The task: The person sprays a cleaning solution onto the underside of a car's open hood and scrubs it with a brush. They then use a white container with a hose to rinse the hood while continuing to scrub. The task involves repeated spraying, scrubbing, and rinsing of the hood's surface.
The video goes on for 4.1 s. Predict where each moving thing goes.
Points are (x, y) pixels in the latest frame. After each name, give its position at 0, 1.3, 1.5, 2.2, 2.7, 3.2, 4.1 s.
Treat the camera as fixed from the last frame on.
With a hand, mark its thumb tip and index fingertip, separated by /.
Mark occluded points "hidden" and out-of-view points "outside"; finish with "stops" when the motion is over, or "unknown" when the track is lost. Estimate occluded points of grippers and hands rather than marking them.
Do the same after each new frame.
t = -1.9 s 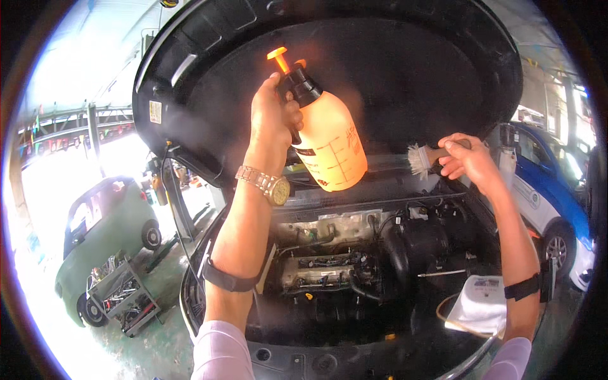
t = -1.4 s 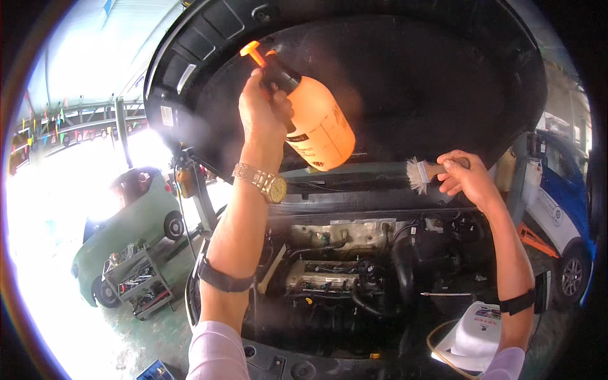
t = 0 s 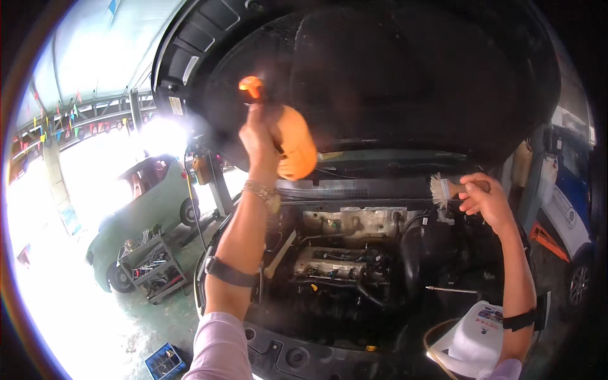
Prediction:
orange pump spray bottle: (288, 136) (284, 98) (358, 91) (381, 155) (382, 165) (331, 162) (339, 120)
wooden-handled brush: (452, 189) (419, 148) (441, 163) (493, 205) (477, 215) (468, 212) (475, 202)
left hand: (255, 103)/(268, 118) (239, 64)/(253, 82) (301, 47)/(317, 69) (344, 117)/(352, 134) (362, 131)/(368, 149) (305, 136)/(318, 147) (298, 97)/(312, 114)
right hand: (471, 182)/(464, 183) (432, 143)/(427, 142) (452, 162)/(447, 159) (506, 201)/(502, 200) (489, 212)/(485, 212) (479, 207)/(477, 208) (487, 200)/(484, 198)

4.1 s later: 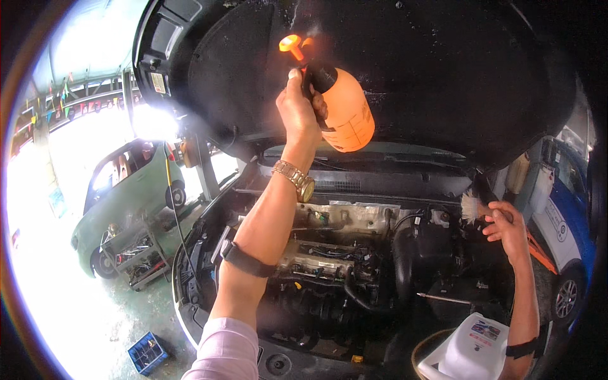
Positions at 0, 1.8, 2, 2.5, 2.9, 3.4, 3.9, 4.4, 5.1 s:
orange pump spray bottle: (339, 103) (546, 154) (544, 169) (516, 206) (500, 213) (493, 189) (484, 197) (423, 211) (369, 193)
wooden-handled brush: (482, 210) (565, 232) (565, 238) (563, 253) (563, 257) (561, 253) (559, 247) (556, 247) (522, 234)
left hand: (291, 71)/(307, 92) (530, 99)/(537, 121) (532, 119)/(537, 139) (508, 162)/(512, 179) (491, 171)/(494, 188) (482, 146)/(486, 166) (463, 148)/(469, 167) (412, 164)/(416, 184) (343, 159)/(353, 178)
right hand: (496, 209)/(491, 206) (575, 235)/(569, 231) (575, 242)/(570, 237) (572, 257)/(568, 252) (572, 261)/(568, 256) (572, 255)/(568, 252) (570, 248)/(565, 245) (568, 249)/(563, 245) (539, 234)/(534, 231)

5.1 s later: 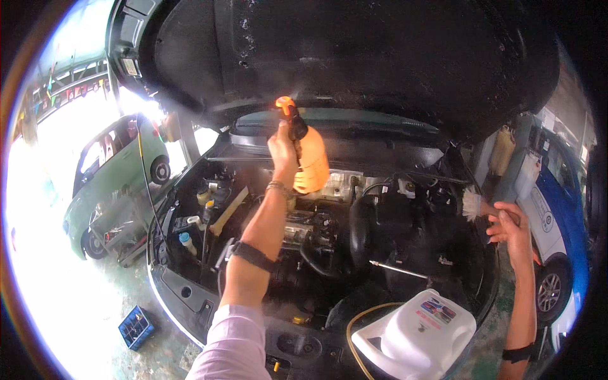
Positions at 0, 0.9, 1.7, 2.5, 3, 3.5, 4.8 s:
orange pump spray bottle: (308, 154) (381, 163) (331, 142) (235, 145) (231, 114) (236, 69) (515, 120)
wooden-handled brush: (483, 208) (496, 220) (475, 204) (437, 196) (433, 191) (459, 198) (551, 243)
left hand: (282, 122)/(292, 139) (357, 123)/(362, 142) (289, 109)/(300, 126) (203, 118)/(216, 127) (194, 91)/(207, 102) (181, 45)/(196, 61) (474, 37)/(489, 70)
right hand: (503, 211)/(498, 206) (516, 225)/(511, 219) (499, 207)/(493, 201) (461, 198)/(457, 193) (458, 196)/(453, 190) (488, 206)/(480, 197) (566, 255)/(560, 246)

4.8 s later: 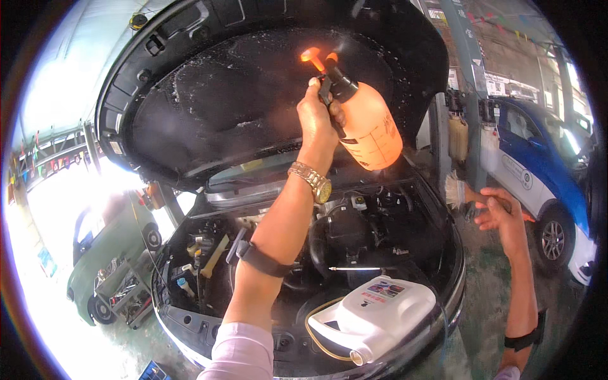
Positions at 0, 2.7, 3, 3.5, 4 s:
orange pump spray bottle: (364, 119) outside outside outside outside
wooden-handled brush: (467, 194) (154, 316) (169, 348) outside outside
left hand: (310, 80)/(325, 97) outside outside outside outside
right hand: (491, 196)/(485, 192) (169, 305)/(162, 309) (177, 335)/(173, 340) outside outside

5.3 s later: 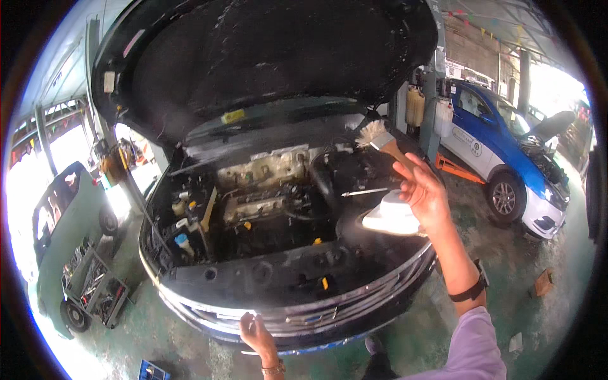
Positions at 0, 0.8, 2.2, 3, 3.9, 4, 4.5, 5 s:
wooden-handled brush: (386, 143) (391, 28) (355, 9) (391, 57) (401, 76) (401, 70) (391, 60) (385, 73)
left hand: (258, 320)/(254, 317) (303, 278)/(282, 285) (313, 276)/(300, 289) (309, 282)/(294, 289) (309, 280)/(292, 291) (307, 286)/(290, 296) (303, 295)/(287, 304) (304, 292)/(286, 302)
right hand: (420, 169)/(409, 155) (395, 31)/(395, 29) (342, 16)/(341, 17) (396, 60)/(395, 56) (406, 79)/(405, 74) (407, 72)/(407, 67) (393, 81)/(394, 69) (388, 80)/(388, 74)

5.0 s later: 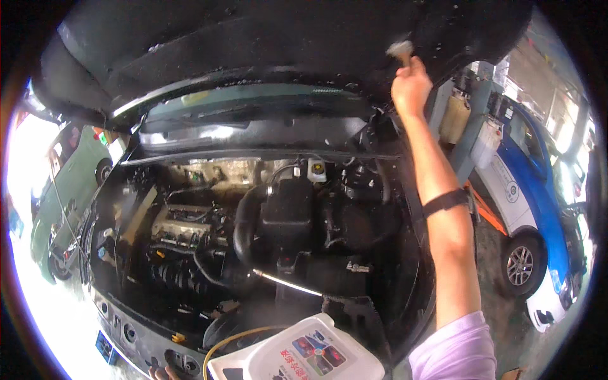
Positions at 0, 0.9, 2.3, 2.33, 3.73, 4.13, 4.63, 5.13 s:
wooden-handled brush: (404, 55) outside hidden hidden hidden hidden hidden hidden
left hand: (169, 366)/(156, 362) (171, 365)/(157, 361) (172, 365)/(160, 363) (172, 365)/(159, 362) (146, 350)/(129, 344) (148, 350)/(128, 342) (130, 338)/(114, 331) (107, 307)/(96, 301)
right hand: (407, 70)/(412, 59) outside unknown

